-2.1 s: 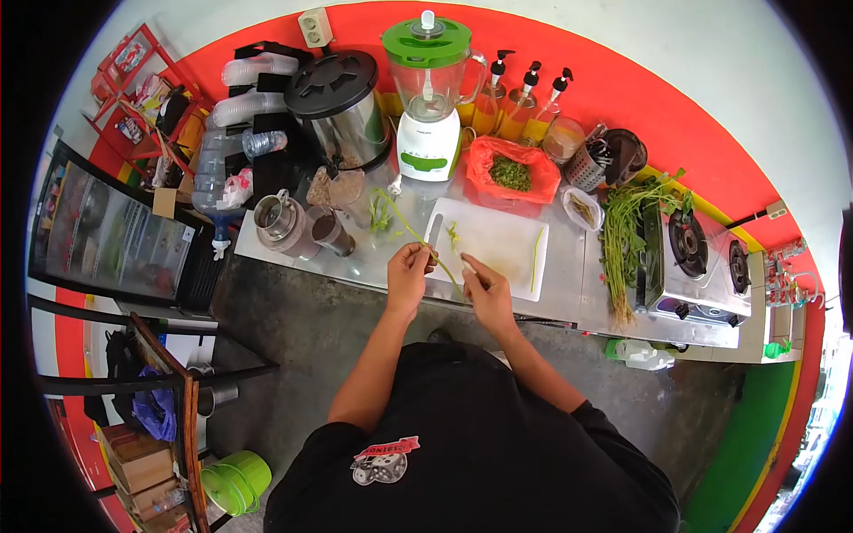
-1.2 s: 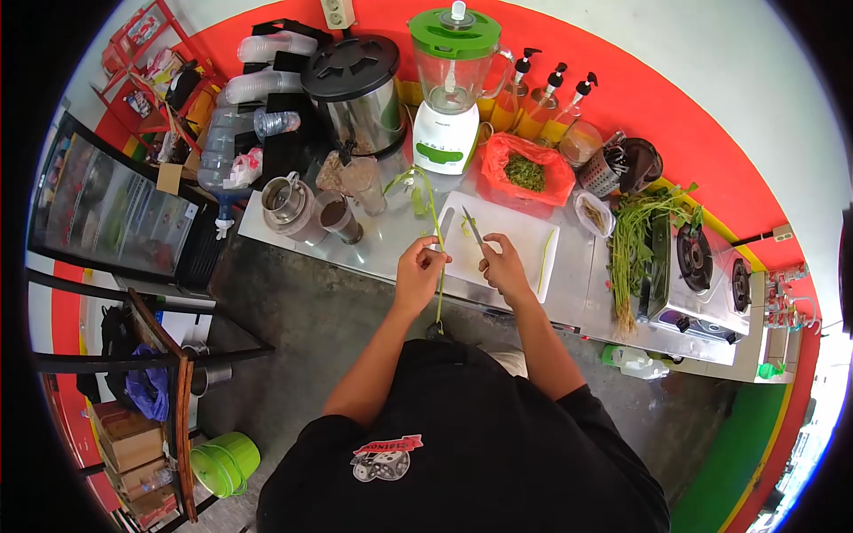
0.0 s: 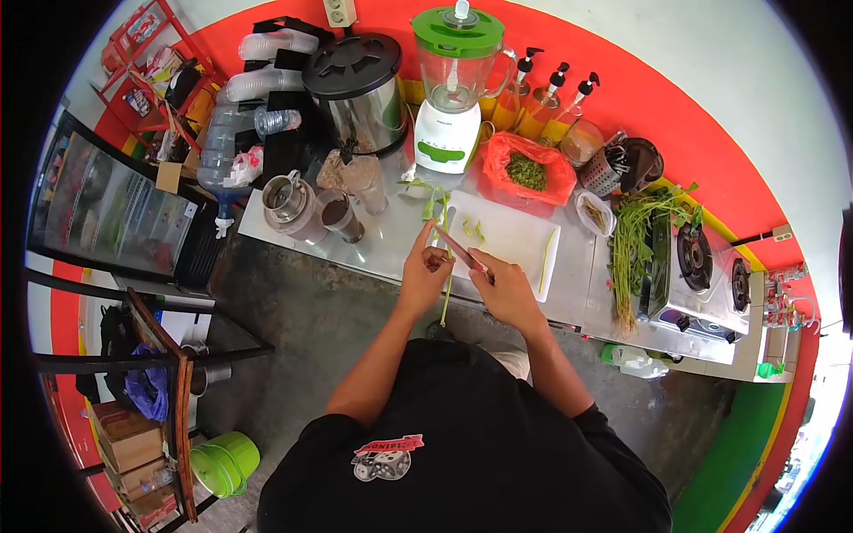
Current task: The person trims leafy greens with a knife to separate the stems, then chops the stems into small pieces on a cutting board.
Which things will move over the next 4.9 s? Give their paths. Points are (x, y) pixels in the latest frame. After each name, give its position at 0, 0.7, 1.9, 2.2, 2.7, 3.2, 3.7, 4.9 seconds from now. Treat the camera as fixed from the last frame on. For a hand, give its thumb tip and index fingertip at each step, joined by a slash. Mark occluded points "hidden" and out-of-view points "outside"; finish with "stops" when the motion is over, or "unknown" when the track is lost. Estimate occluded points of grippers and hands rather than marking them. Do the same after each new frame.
small kitchen knife: (465, 256) (452, 244) (481, 256) (485, 253) (469, 244) (456, 250) (463, 251) (476, 256)
leafy green stalk: (446, 248) (453, 246) (440, 235) (440, 230) (443, 225) (442, 224) (446, 226) (429, 238)
left hand: (452, 264)/(433, 223) (456, 265)/(450, 237) (441, 246)/(445, 233) (434, 237)/(445, 233) (439, 237)/(450, 237) (442, 234)/(449, 236) (448, 237)/(454, 238) (431, 245)/(430, 232)
right hand: (474, 272)/(473, 247) (459, 261)/(457, 240) (484, 254)/(481, 249) (490, 258)/(482, 257) (471, 254)/(465, 245) (459, 252)/(450, 240) (470, 239)/(452, 235) (474, 246)/(469, 246)

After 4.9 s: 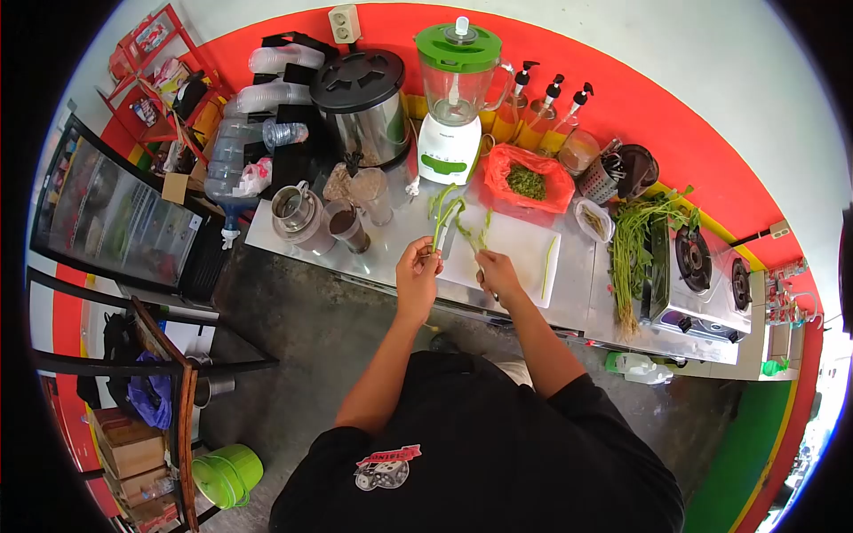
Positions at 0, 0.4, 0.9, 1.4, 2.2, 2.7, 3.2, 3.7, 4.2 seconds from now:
small kitchen knife: (480, 264) (493, 267) (488, 262) (473, 265) (477, 260) (494, 264) (501, 283) (476, 248) (488, 257)
leafy green stalk: (435, 245) (442, 234) (457, 234) (458, 243) (441, 244) (451, 240) (464, 245) (456, 251) (473, 254)
left hand: (436, 252)/(435, 240) (440, 238)/(445, 238) (461, 245)/(461, 240) (461, 253)/(460, 246) (441, 256)/(441, 241) (452, 246)/(456, 241) (467, 252)/(467, 242) (467, 257)/(469, 249) (472, 260)/(477, 261)
right hand: (477, 254)/(473, 255) (493, 266)/(488, 264) (496, 251)/(480, 244) (479, 259)/(465, 248) (475, 245)/(468, 246) (497, 263)/(486, 260) (497, 268)/(495, 239) (479, 269)/(488, 227) (492, 270)/(494, 244)

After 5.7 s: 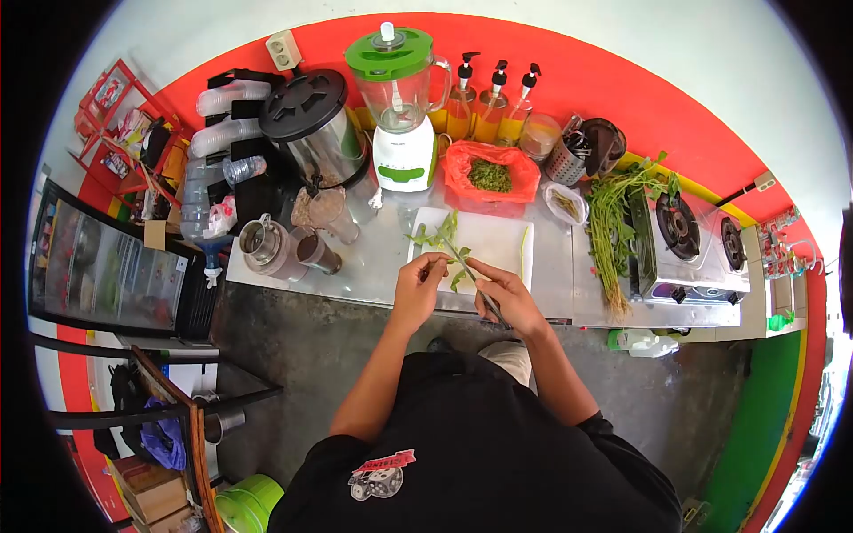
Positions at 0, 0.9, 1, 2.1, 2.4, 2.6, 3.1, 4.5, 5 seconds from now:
small kitchen knife: (473, 277) (450, 234) (439, 235) (450, 269) (436, 265) (428, 248) (424, 220) (554, 253) (514, 257)
leafy green stalk: (446, 261) (414, 270) (408, 267) (430, 256) (418, 261) (407, 270) (384, 269) (500, 253) (494, 256)
left hand: (443, 261)/(450, 259) (409, 273)/(414, 269) (404, 271)/(410, 267) (431, 260)/(434, 257) (417, 270)/(422, 267) (403, 279)/(408, 276) (383, 277)/(384, 273) (511, 253)/(507, 244) (490, 266)/(497, 256)
right hand: (478, 279)/(466, 263) (446, 238)/(444, 224) (441, 242)/(440, 231) (459, 265)/(441, 254) (442, 264)/(424, 257) (430, 253)/(426, 240) (428, 229)/(429, 218) (559, 261)/(547, 262) (516, 273)/(515, 259)

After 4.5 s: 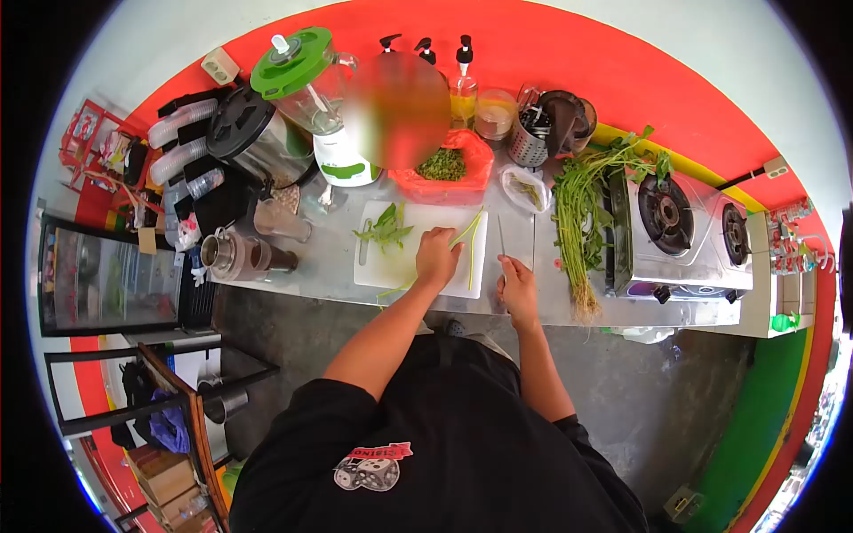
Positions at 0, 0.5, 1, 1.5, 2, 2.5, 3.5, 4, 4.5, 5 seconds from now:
small kitchen knife: (503, 249) (458, 254) (454, 251) (451, 246) (479, 260) (455, 261) (442, 250) (443, 262) (420, 290) (421, 293)
leafy green stalk: (446, 248) (438, 252) (438, 253) (435, 253) (443, 232) (428, 256) (413, 259) (412, 247) (408, 258) (407, 260)
left hand: (458, 247)/(455, 238) (434, 263)/(442, 252) (432, 266)/(442, 254) (423, 268)/(435, 252) (442, 235)/(450, 224) (416, 247)/(419, 241) (405, 272)/(407, 262) (413, 258)/(418, 250) (409, 264)/(412, 251) (410, 269)/(411, 250)
right hand: (506, 258)/(497, 258) (458, 272)/(460, 256) (458, 285)/(461, 251) (455, 278)/(458, 245) (479, 281)/(485, 255) (457, 278)/(461, 253) (449, 282)/(446, 248) (448, 282)/(451, 265) (432, 303)/(429, 274) (432, 305)/(424, 276)

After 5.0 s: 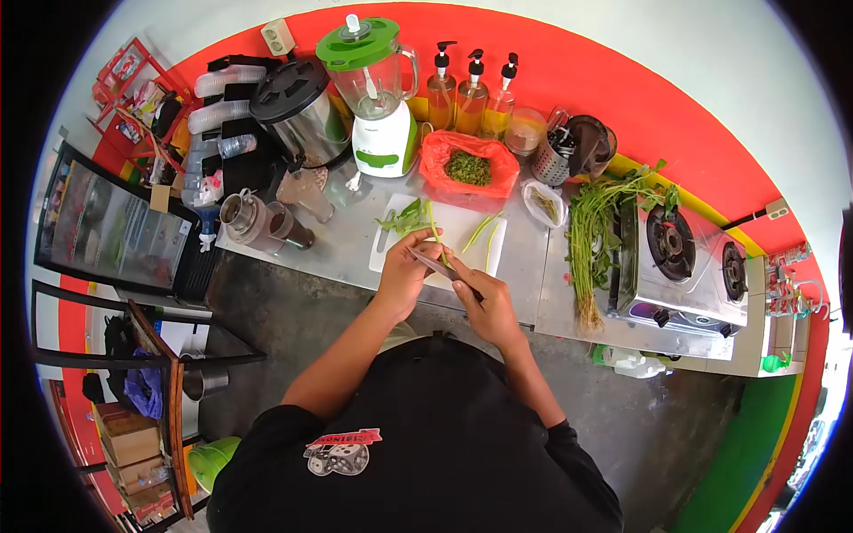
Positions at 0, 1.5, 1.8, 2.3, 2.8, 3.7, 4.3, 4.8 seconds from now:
small kitchen knife: (446, 272) (447, 275) (457, 271) (463, 275) (460, 283) (464, 299) (468, 308) (463, 313)
leafy green stalk: (437, 240) (425, 245) (436, 244) (448, 248) (451, 262) (461, 285) (471, 293) (465, 301)
left hand: (440, 248)/(441, 232) (436, 266)/(439, 252) (439, 251)/(446, 247) (448, 253)/(452, 258) (441, 254)/(449, 257) (454, 266)/(460, 268) (459, 280)/(464, 274) (453, 288)/(458, 283)
right hand: (455, 285)/(453, 256) (452, 288)/(449, 260) (461, 284)/(455, 257) (467, 289)/(462, 258) (464, 293)/(457, 264) (469, 310)/(467, 276) (472, 311)/(469, 279) (466, 314)/(462, 284)

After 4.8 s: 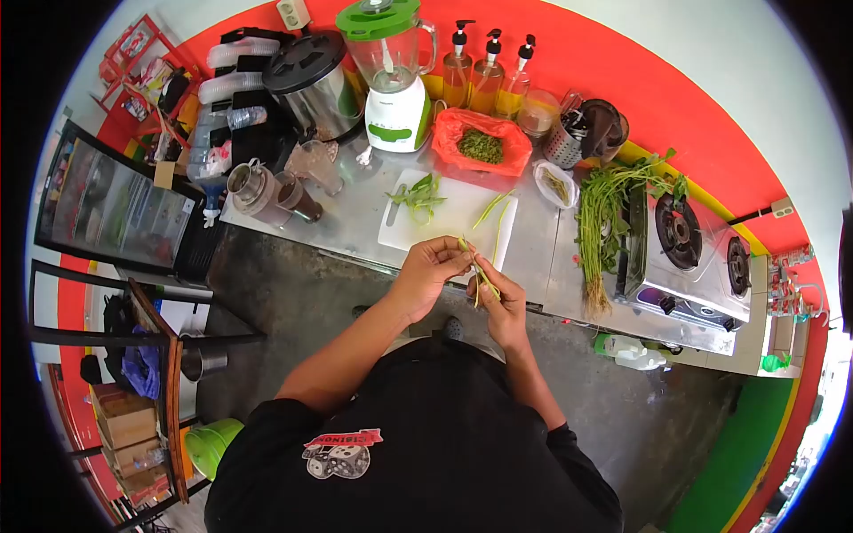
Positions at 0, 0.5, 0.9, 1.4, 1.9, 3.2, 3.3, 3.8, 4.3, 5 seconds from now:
small kitchen knife: (477, 282) (466, 261) (469, 250) (509, 229) (508, 240) (545, 277) (548, 271) (496, 249) (459, 249) (447, 254)
leafy green stalk: (480, 270) (479, 268) (476, 260) (466, 256) (431, 215) hidden hidden hidden hidden hidden
cut green stem piece: (490, 208) (490, 208) (490, 208) (490, 208) (490, 208) (499, 198) (500, 194) (476, 192) (439, 206) (436, 216)
left hand: (469, 256)/(474, 252) (457, 256)/(473, 257) (472, 277)/(468, 276) (456, 279)/(452, 279) (431, 228)/(427, 228) (490, 216)/(484, 215) (486, 213)/(480, 214) (468, 220)/(474, 220) (443, 228)/(449, 228) (433, 241)/(444, 239)
right hand: (480, 284)/(477, 253) (474, 280)/(475, 251) (485, 278)/(483, 247) (512, 258)/(519, 234) (511, 266)/(515, 247) (545, 301)/(549, 285) (547, 298)/(552, 282) (502, 268)/(504, 251) (471, 266)/(470, 236) (459, 267)/(453, 234)

